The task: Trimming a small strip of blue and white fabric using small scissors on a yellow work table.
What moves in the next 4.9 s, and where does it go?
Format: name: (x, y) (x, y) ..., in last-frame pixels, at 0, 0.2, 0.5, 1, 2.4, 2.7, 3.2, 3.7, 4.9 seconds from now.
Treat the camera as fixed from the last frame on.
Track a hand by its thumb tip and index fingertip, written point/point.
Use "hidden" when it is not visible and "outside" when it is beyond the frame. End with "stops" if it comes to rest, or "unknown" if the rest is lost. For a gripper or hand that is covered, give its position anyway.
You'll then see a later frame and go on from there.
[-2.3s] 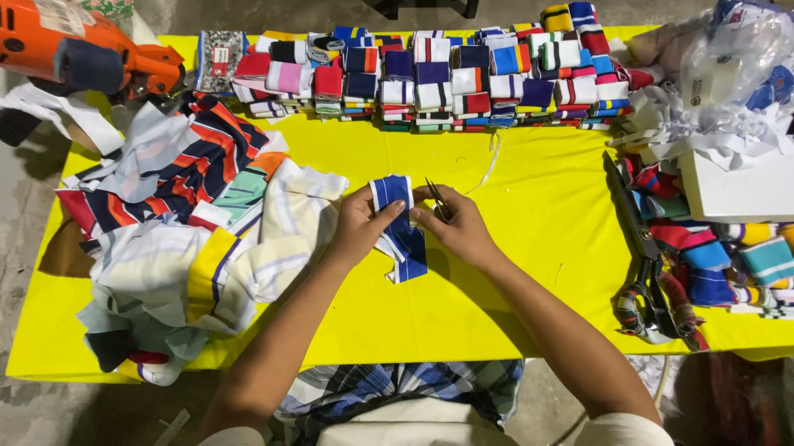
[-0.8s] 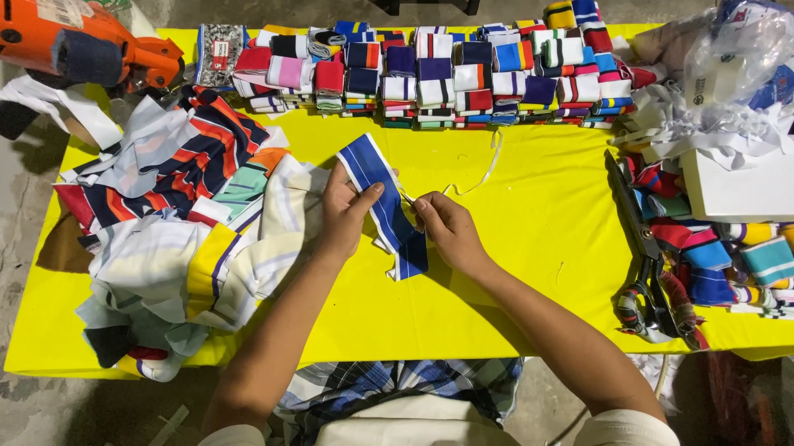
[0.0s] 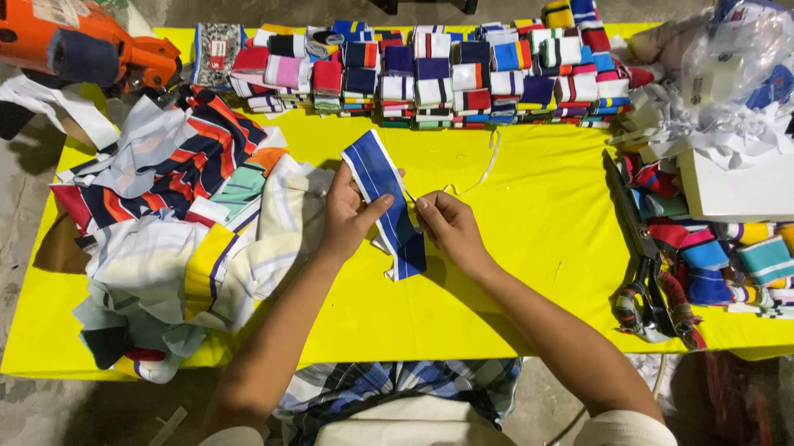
blue and white fabric strip: (387, 202) (387, 203) (395, 205) (397, 217) stops
small black thread snips: (413, 203) (415, 204) (420, 210) (422, 225) (420, 218) stops
left hand: (394, 200)/(369, 155) (395, 203)/(373, 155) (408, 216)/(387, 162) (390, 197)/(384, 171) (395, 196)/(388, 175) (405, 204)/(391, 177) (405, 206)/(388, 178) (405, 208)/(390, 180) (411, 214)/(397, 183)

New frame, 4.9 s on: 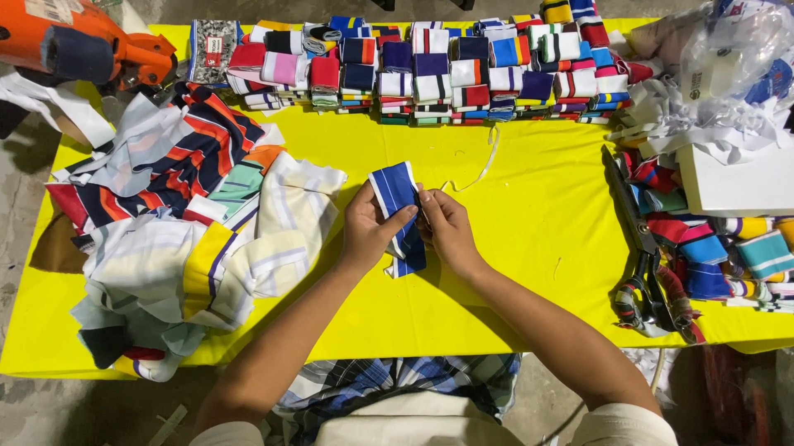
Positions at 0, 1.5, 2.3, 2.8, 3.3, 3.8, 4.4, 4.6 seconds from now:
blue and white fabric strip: (401, 217) (404, 217) (393, 211) (409, 223) (371, 211) (347, 213) (404, 233) (405, 230)
small black thread snips: (423, 216) (426, 217) (444, 196) (434, 192) (450, 186) (557, 140) (444, 204) (430, 206)
thin white fabric trimming: (490, 156) (490, 156) (490, 156) (490, 156) (403, 179) (439, 147) (493, 174) (493, 174)
left hand: (410, 212)/(395, 181) (419, 216)/(402, 181) (409, 203)/(395, 172) (423, 220)/(419, 195) (317, 164)/(325, 173) (274, 161)/(268, 165) (407, 194)/(409, 215) (404, 191)/(397, 226)
right hand: (424, 190)/(413, 210) (425, 188)/(416, 209) (450, 177)/(436, 188) (416, 199)/(421, 209) (435, 197)/(434, 202) (540, 142)/(532, 135) (419, 209)/(413, 204) (412, 215)/(409, 204)

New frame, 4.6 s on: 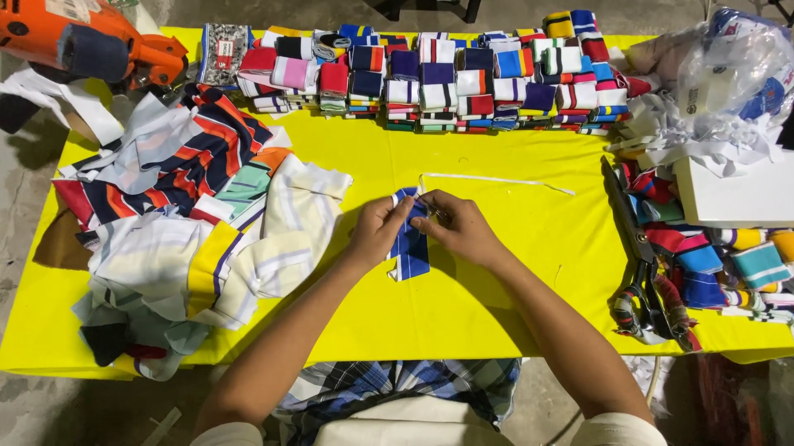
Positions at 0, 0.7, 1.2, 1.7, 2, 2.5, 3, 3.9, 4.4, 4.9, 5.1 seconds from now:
blue and white fabric strip: (409, 233) (407, 226) (398, 224) (393, 212) (391, 210) (398, 214) (397, 212) (398, 213) (394, 210) (400, 214) (402, 215)
small black thread snips: (434, 211) (447, 204) (443, 208) (429, 198) (415, 214) (418, 215) (417, 216) (420, 216) (419, 216) (423, 219) (425, 220)
left hand: (411, 195)/(402, 229) (415, 209)/(424, 200) (381, 193)/(388, 190) (388, 191)/(373, 169) (396, 195)/(380, 170) (401, 205)/(386, 179) (401, 203)/(377, 177) (409, 204)/(381, 176) (401, 201)/(378, 174) (404, 212)/(391, 184) (408, 215)/(393, 186)
right hand: (417, 219)/(414, 208) (423, 216)/(422, 208) (421, 215)/(418, 217) (439, 198)/(423, 201) (424, 212)/(410, 215) (428, 209)/(413, 209) (422, 207)/(410, 210) (424, 205)/(414, 211) stops

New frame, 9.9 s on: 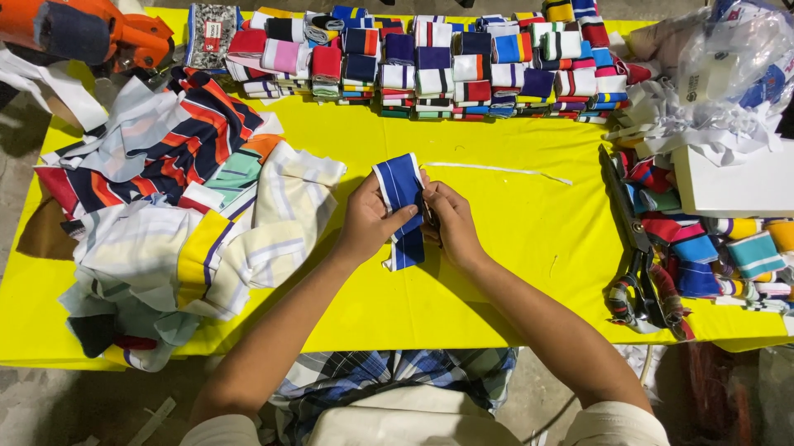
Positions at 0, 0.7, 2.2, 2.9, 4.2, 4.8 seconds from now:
blue and white fabric strip: (403, 208) (404, 210) (406, 209) (388, 212) (405, 225) (409, 220)
small black thread snips: (428, 212) (429, 211) (462, 184) (446, 190) (446, 193) (443, 195)
thin white fabric trimming: (499, 168) (499, 168) (509, 185) (497, 192) (508, 184) (508, 184)
left hand: (414, 210)/(401, 174) (419, 216)/(405, 173) (422, 221)/(413, 173) (362, 171)/(373, 179) (408, 189)/(405, 207) (410, 196)/(422, 192)
right hand: (424, 188)/(420, 203) (426, 188)/(419, 203) (438, 179)/(440, 171) (426, 206)/(443, 201) (420, 200)/(419, 199) (417, 202)/(426, 215)

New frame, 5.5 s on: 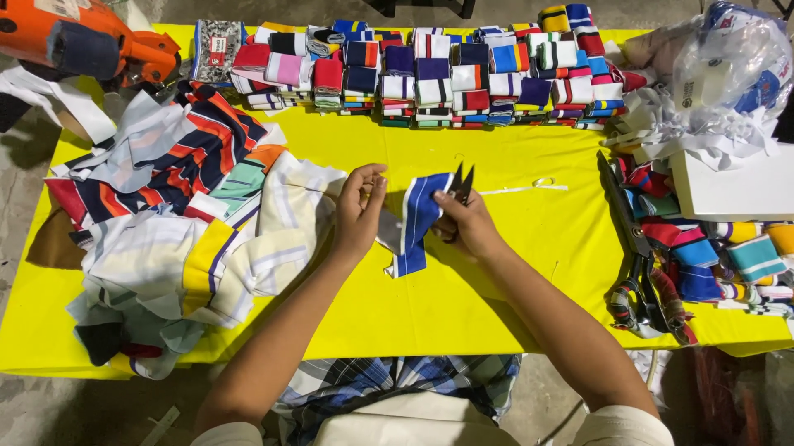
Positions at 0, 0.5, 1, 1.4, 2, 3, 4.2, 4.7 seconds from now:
blue and white fabric strip: (418, 221) (414, 230) (404, 230) (403, 231) (373, 220) (415, 225) (395, 223) (383, 218)
small black thread snips: (460, 185) (444, 197) (436, 205) (439, 207) (463, 186) (458, 189) (447, 200) (458, 195)
thin white fabric trimming: (511, 190) (511, 190) (511, 190) (511, 190) (444, 188) (506, 186) (506, 186) (475, 186)
left hand: (380, 179)/(383, 168) (410, 196)/(403, 226) (408, 193)/(412, 196) (405, 190)/(409, 192) (337, 163)/(345, 167) (425, 219)/(426, 194) (388, 186)/(390, 182) (362, 172)/(362, 164)
right hand: (433, 194)/(449, 207) (415, 206)/(423, 216) (413, 217)/(419, 223) (414, 216)/(417, 224) (437, 191)/(440, 198) (430, 198)/(439, 206) (419, 211)/(416, 215) (429, 200)/(427, 202)

